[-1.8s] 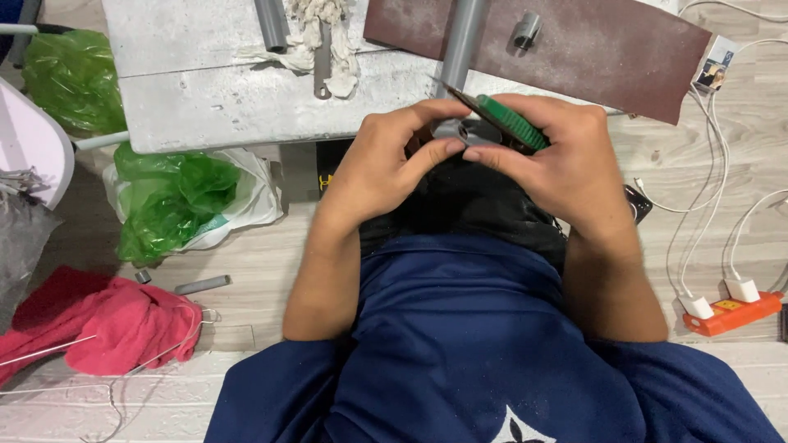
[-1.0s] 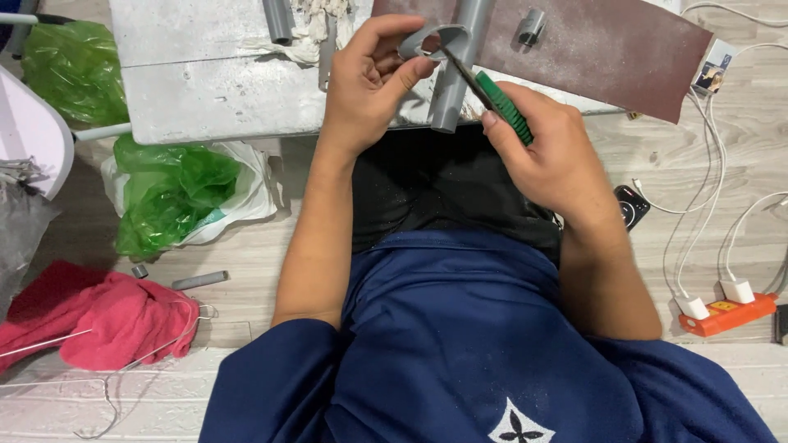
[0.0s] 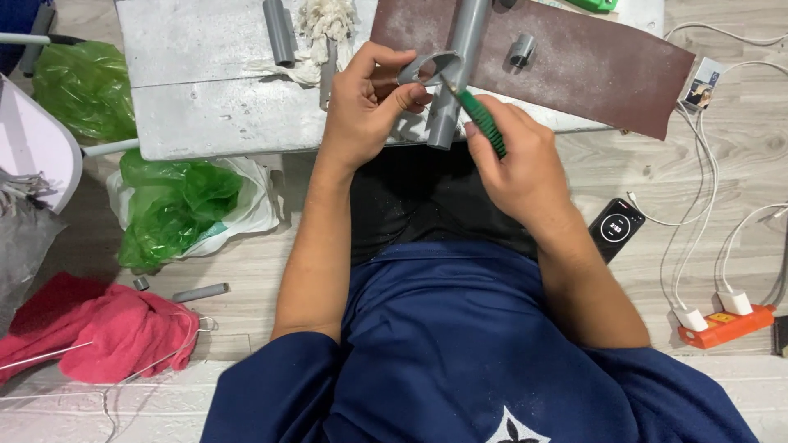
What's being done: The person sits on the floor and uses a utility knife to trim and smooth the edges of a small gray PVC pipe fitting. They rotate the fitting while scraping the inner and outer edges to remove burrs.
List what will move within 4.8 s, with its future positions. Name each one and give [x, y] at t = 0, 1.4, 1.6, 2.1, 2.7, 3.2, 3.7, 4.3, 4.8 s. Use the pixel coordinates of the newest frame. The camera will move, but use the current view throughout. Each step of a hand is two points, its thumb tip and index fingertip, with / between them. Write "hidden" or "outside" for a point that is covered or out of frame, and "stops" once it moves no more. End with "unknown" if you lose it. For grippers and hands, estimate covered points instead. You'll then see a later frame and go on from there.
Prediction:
green utility knife: [477, 113] [566, 70] [587, 66] [597, 69] [565, 90] [504, 119] [512, 105] [501, 111] [493, 124]
angle-cut gray PVC fitting: [430, 69] [418, 39] [410, 28] hidden hidden [399, 17] stops
angle-cut gray PVC fitting: hidden hidden hidden hidden [441, 10] [442, 74] [440, 72] [428, 73] [419, 73]
left hand: [425, 89]/[413, 63] [417, 55]/[404, 35] [416, 39]/outside outside [437, 38]/[427, 15] [433, 106]/[423, 75] [431, 105]/[424, 72] [420, 95]/[407, 86] [418, 92]/[397, 82]
right hand: [471, 128]/[471, 95] [550, 89]/[544, 81] [574, 81]/[564, 87] [583, 82]/[574, 95] [548, 105]/[543, 88] [495, 130]/[496, 98] [504, 122]/[505, 92] [499, 131]/[497, 105] [492, 137]/[490, 128]

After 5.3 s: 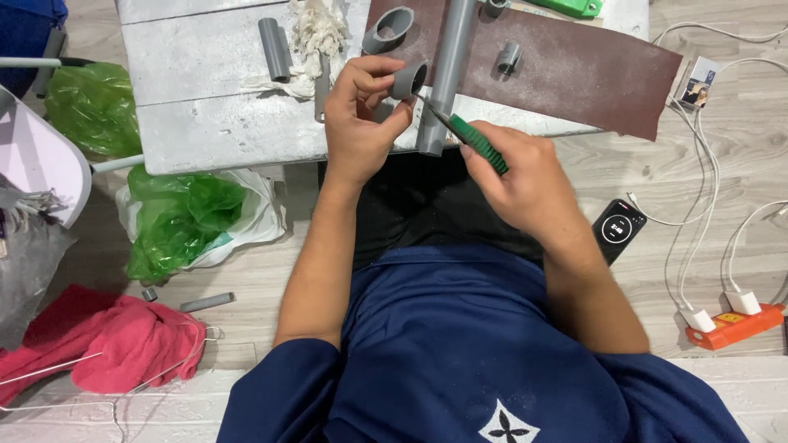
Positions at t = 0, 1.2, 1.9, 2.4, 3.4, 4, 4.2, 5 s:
green utility knife: [468, 135] [476, 128] [494, 109] [487, 113] [476, 127] [470, 130] [483, 123] [484, 124]
right hand: [471, 147]/[468, 138] [476, 141]/[473, 114] [483, 127]/[482, 98] [477, 130]/[477, 104] [474, 136]/[475, 109] [468, 142]/[466, 115] [478, 137]/[477, 114] [481, 142]/[472, 127]

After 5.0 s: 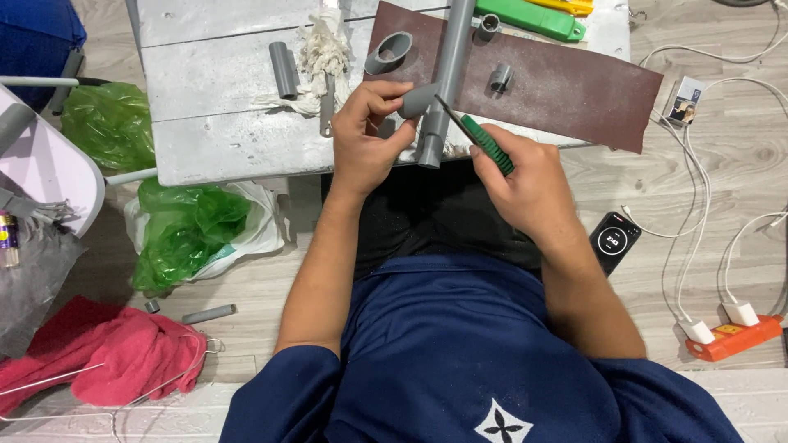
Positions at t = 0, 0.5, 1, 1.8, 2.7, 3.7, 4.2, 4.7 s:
green utility knife: [479, 137] [475, 143] [469, 146] [474, 140] [466, 134] [457, 138] [481, 122] [480, 121]
angle-cut gray PVC fitting: [419, 100] [419, 99] [414, 98] [416, 87] [411, 78] [418, 89] [416, 96] [422, 95]
left hand: [410, 118]/[394, 116] [411, 118]/[394, 115] [409, 115]/[392, 114] [410, 110]/[389, 101] [400, 102]/[394, 67] [403, 104]/[398, 80] [400, 108]/[397, 90] [408, 112]/[403, 93]
right hand: [477, 153]/[468, 140] [475, 155]/[469, 147] [471, 157]/[466, 146] [475, 150]/[469, 140] [462, 146]/[462, 120] [457, 151]/[454, 118] [471, 137]/[473, 103] [472, 138]/[472, 105]

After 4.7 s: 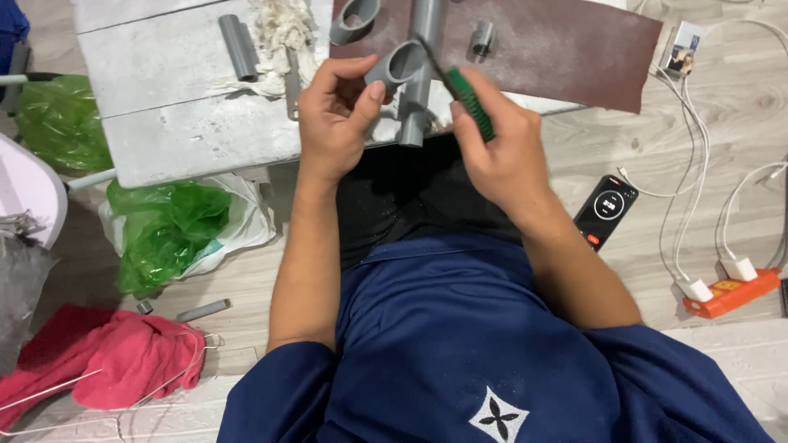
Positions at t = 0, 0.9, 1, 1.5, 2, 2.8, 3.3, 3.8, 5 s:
green utility knife: [462, 92] [479, 84] [475, 91] [455, 99] [456, 109] [472, 94] [465, 98] [452, 109] [457, 116]
right hand: [453, 112]/[451, 75] [470, 103]/[465, 61] [464, 109]/[460, 66] [450, 116]/[447, 73] [457, 116]/[455, 73] [464, 110]/[465, 68] [455, 116]/[453, 73] [456, 117]/[452, 75] [458, 125]/[453, 84]

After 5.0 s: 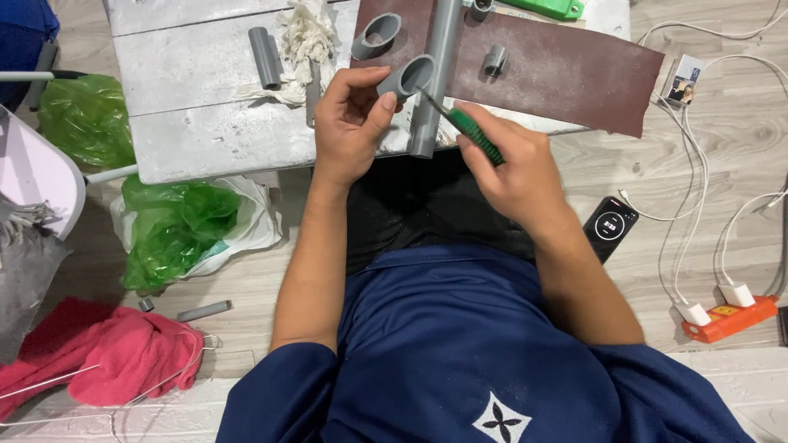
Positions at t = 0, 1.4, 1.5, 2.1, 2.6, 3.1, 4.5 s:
green utility knife: [468, 129] [487, 114] [470, 130] [465, 130] [446, 138] [459, 127] [463, 84]
angle-cut gray PVC fitting: [408, 79] [405, 78] [401, 80] [384, 86] [386, 89] [390, 93] [401, 46]
left hand: [394, 98]/[387, 76] [386, 92]/[387, 70] [378, 88]/[387, 66] [351, 82]/[377, 52] [355, 83]/[379, 51] [361, 84]/[385, 52] [384, 59]/[381, 23]
right hand: [468, 138]/[465, 99] [479, 128]/[477, 92] [466, 140]/[462, 103] [457, 141]/[456, 105] [450, 148]/[445, 112] [453, 135]/[450, 97] [459, 95]/[453, 55]

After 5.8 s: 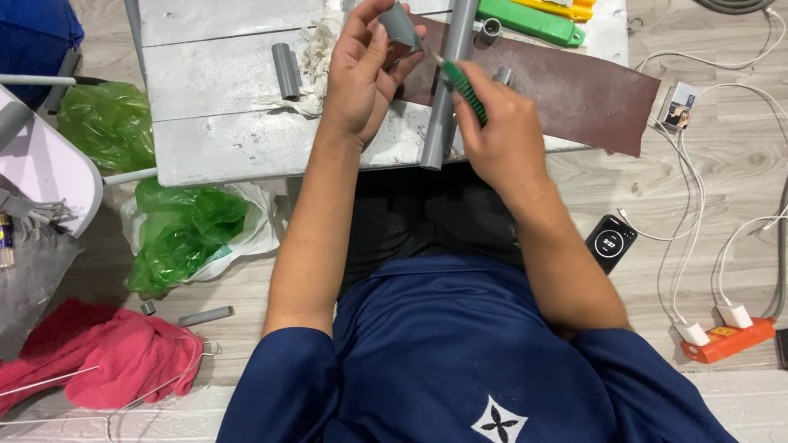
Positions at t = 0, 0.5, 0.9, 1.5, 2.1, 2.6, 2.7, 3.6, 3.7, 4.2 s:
green utility knife: [459, 84] [466, 78] [463, 89] [464, 92] [442, 109] [463, 105] [448, 113] [466, 103] [477, 94] [461, 100]
angle-cut gray PVC fitting: [400, 26] [412, 42] [413, 40] [409, 44] [401, 69] [405, 76] [404, 75] [408, 75] [408, 75] [404, 68]
left hand: [382, 29]/[391, 6] [402, 36]/[404, 6] [403, 44]/[395, 1] [390, 32]/[412, 29] [387, 24]/[415, 65] [393, 30]/[418, 75] [392, 29]/[417, 74] [394, 30]/[417, 73] [393, 30]/[416, 72] [389, 25]/[413, 68]
right hand: [459, 97]/[453, 63] [464, 91]/[462, 53] [463, 102]/[458, 63] [463, 103]/[460, 66] [445, 121]/[442, 81] [458, 118]/[454, 79] [450, 123]/[444, 87] [459, 116]/[451, 82] [467, 109]/[462, 75] [458, 115]/[447, 83]

